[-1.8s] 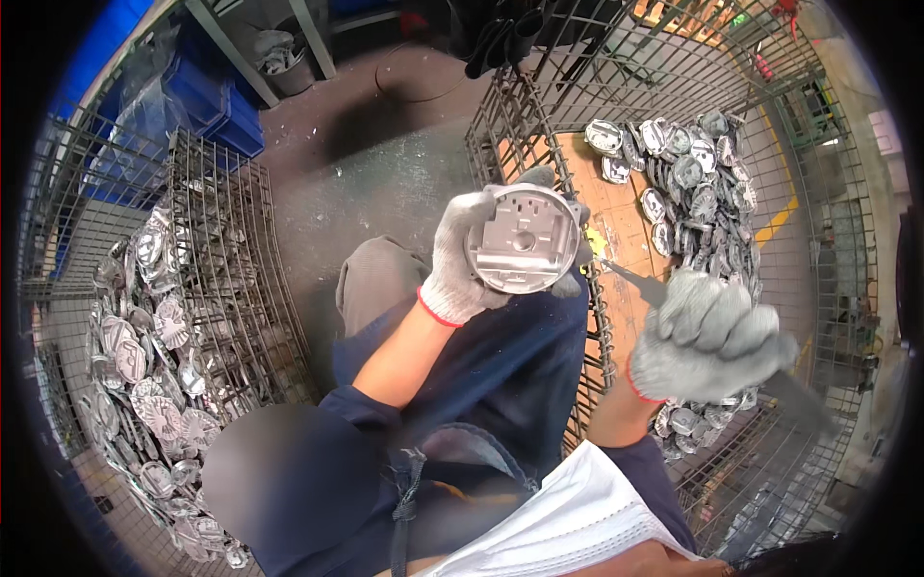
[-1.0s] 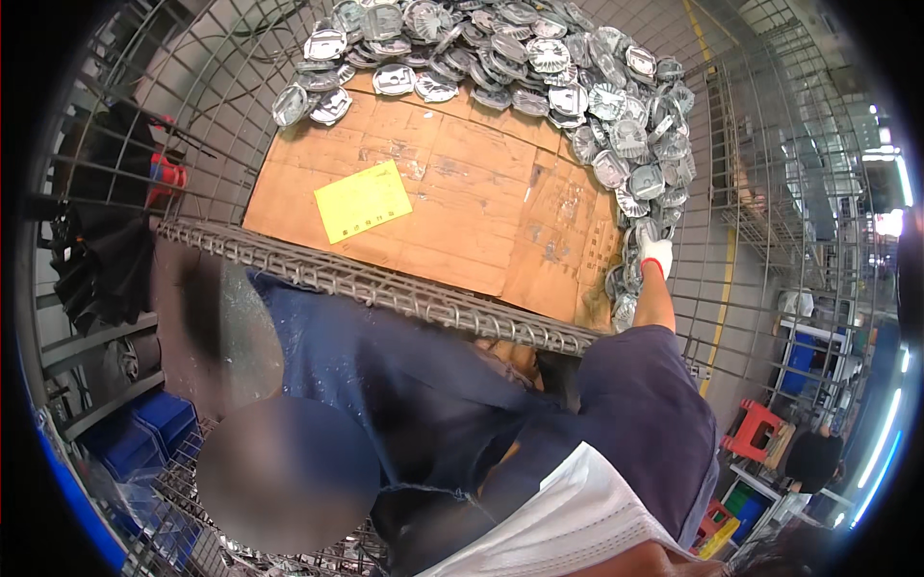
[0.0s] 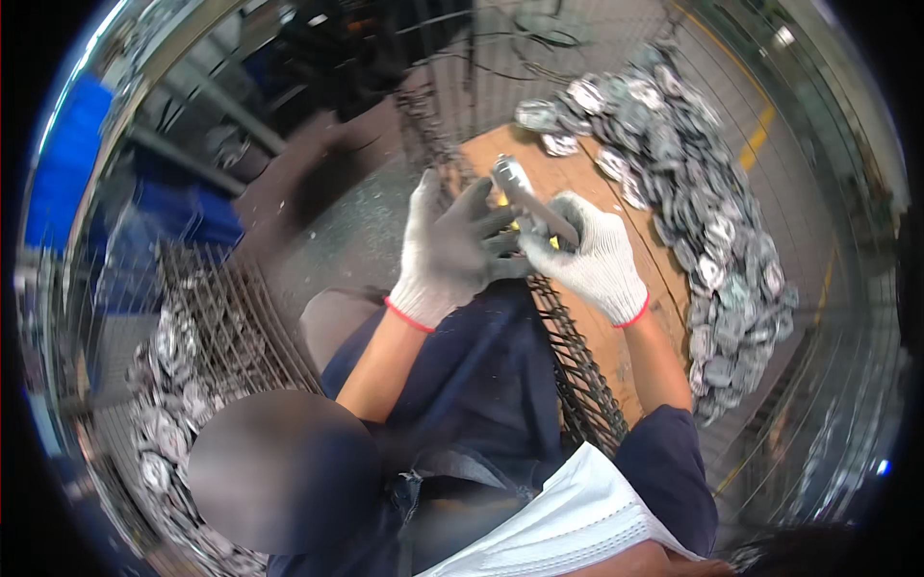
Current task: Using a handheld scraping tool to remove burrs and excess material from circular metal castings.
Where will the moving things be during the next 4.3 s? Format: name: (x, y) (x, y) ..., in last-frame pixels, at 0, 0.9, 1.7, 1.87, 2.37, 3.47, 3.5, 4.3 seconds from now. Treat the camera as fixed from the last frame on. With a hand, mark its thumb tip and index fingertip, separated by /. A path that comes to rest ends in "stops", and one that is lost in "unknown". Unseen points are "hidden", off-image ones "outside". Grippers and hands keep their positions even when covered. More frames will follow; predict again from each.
flat metal scraping blade: (540, 213) (448, 251) (415, 239) (399, 255) (468, 271) (440, 304) (458, 309) (406, 316)
round metal casting: (514, 183) (344, 242) (368, 217) (373, 217) (342, 235) (354, 235) (350, 236) (339, 241)
left hand: (427, 178)/(499, 189) (290, 228)/(332, 171) (310, 216)/(348, 163) (321, 213)/(355, 168) (281, 238)/(326, 164) (302, 232)/(339, 167) (298, 234)/(335, 168) (292, 244)/(331, 170)
right hand: (534, 241)/(548, 226) (500, 177)/(446, 262) (447, 191)/(430, 239) (398, 195)/(414, 248) (555, 212)/(479, 288) (518, 276)/(444, 318) (558, 295)/(464, 330) (423, 324)/(406, 313)

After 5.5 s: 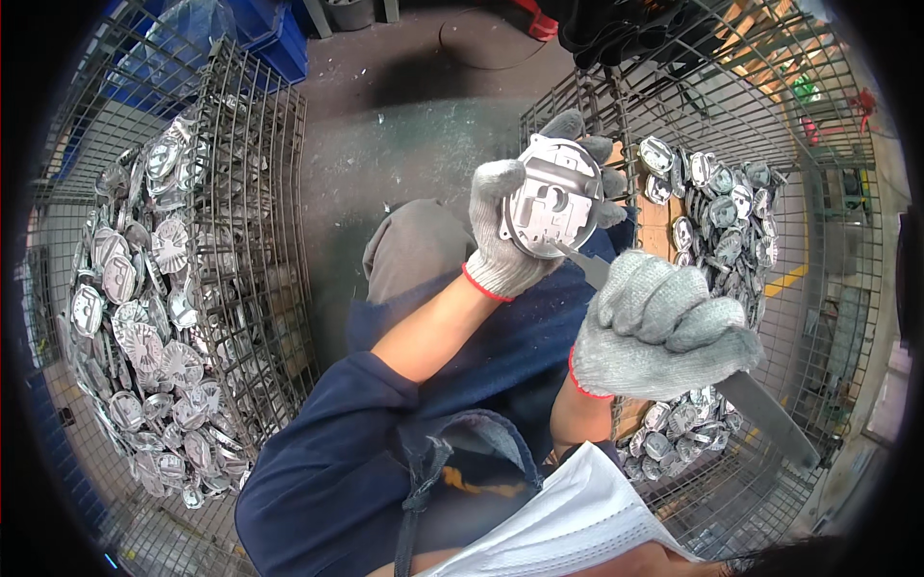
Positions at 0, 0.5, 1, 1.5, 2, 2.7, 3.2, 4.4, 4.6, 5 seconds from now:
flat metal scraping blade: (684, 343) (704, 349) (670, 351) (708, 344) (691, 348) (704, 360) (695, 336) (702, 441) (731, 449) hidden
round metal casting: (553, 199) (563, 201) (547, 197) (559, 202) (543, 195) (554, 202) (545, 200) (424, 171) (385, 207) (165, 282)
left hand: (500, 160)/(575, 119) (516, 163)/(578, 119) (489, 151)/(561, 113) (521, 168)/(581, 120) (473, 152)/(561, 111) (507, 162)/(569, 124) (480, 157)/(558, 124) (340, 136)/(440, 51) (284, 182)/(389, 79) (201, 230)/(227, 189)
right hand: (753, 355)/(674, 349) (774, 342)/(687, 343) (750, 385)/(667, 362) (740, 345)/(689, 337) (765, 360)/(682, 351) (785, 369)/(701, 358) (756, 346)/(675, 341) (783, 520)/(701, 494) (801, 493)/(730, 475) (719, 339)/(705, 338)

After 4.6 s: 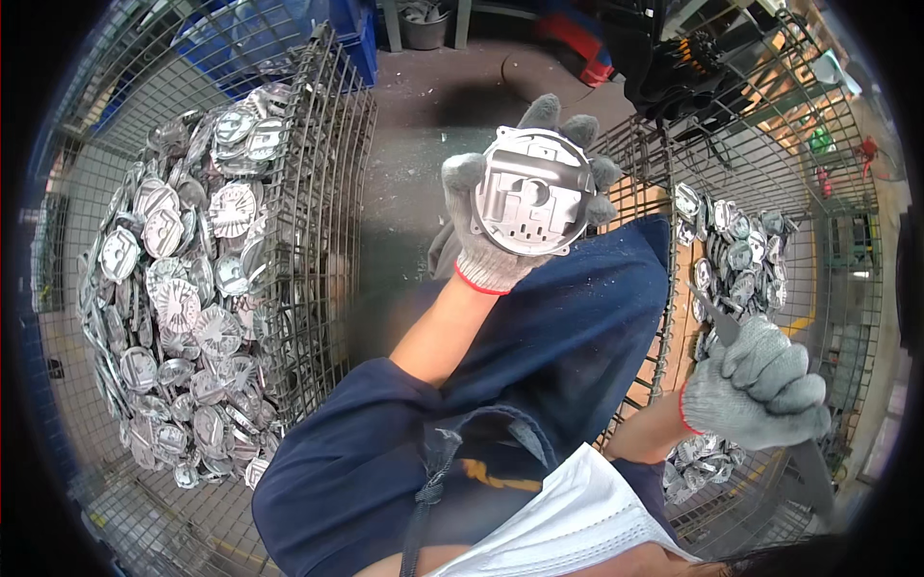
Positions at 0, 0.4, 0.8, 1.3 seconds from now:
round metal casting: (533, 192) (254, 228) hidden hidden
left hand: (451, 153)/(548, 100) (314, 185)/(332, 159) (309, 280)/(288, 273) (380, 277)/(354, 279)
right hand: (825, 417)/(771, 409) (736, 357)/(723, 358) (641, 475)/(631, 485) (602, 479)/(606, 490)

